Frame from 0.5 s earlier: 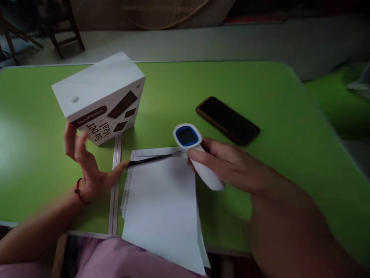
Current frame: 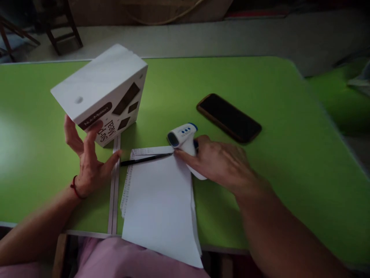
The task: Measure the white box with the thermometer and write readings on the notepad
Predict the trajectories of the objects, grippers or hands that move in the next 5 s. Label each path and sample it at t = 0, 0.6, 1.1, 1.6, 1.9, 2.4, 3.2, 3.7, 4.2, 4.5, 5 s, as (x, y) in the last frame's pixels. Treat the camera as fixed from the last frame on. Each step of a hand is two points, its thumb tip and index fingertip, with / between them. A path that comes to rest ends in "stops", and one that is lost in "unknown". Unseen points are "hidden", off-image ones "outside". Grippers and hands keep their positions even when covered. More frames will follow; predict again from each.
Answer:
black pen: (148, 159) (151, 160) (194, 160) (191, 161) (187, 161) (186, 162) (187, 161) (190, 161) (191, 160) (189, 161) (193, 160)
left hand: (124, 151)/(108, 125) (150, 216)/(152, 188) (155, 223)/(155, 175) (150, 203)/(148, 169) stops
right hand: (178, 150)/(195, 151) (166, 156)/(163, 162) (159, 156)/(158, 155) (159, 155)/(161, 159) (158, 154)/(161, 159) (158, 155)/(161, 160) (159, 155)/(161, 159) (160, 154)/(162, 158) stops

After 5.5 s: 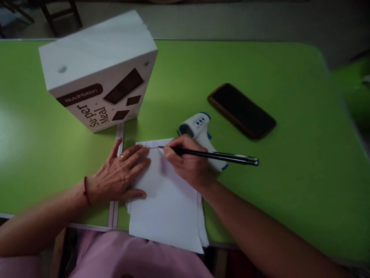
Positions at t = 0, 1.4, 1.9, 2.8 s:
black pen: (209, 154) (209, 153) (191, 169) (172, 173)
white Super Meal box: (102, 73) (102, 73) (102, 73) (93, 96)
left hand: (150, 197)/(149, 162) (151, 197)/(149, 163) (152, 199)/(151, 163) (112, 158)/(34, 117)
right hand: (166, 147)/(169, 151) (166, 146)/(170, 151) (172, 147)/(166, 145) (177, 160)/(163, 156)

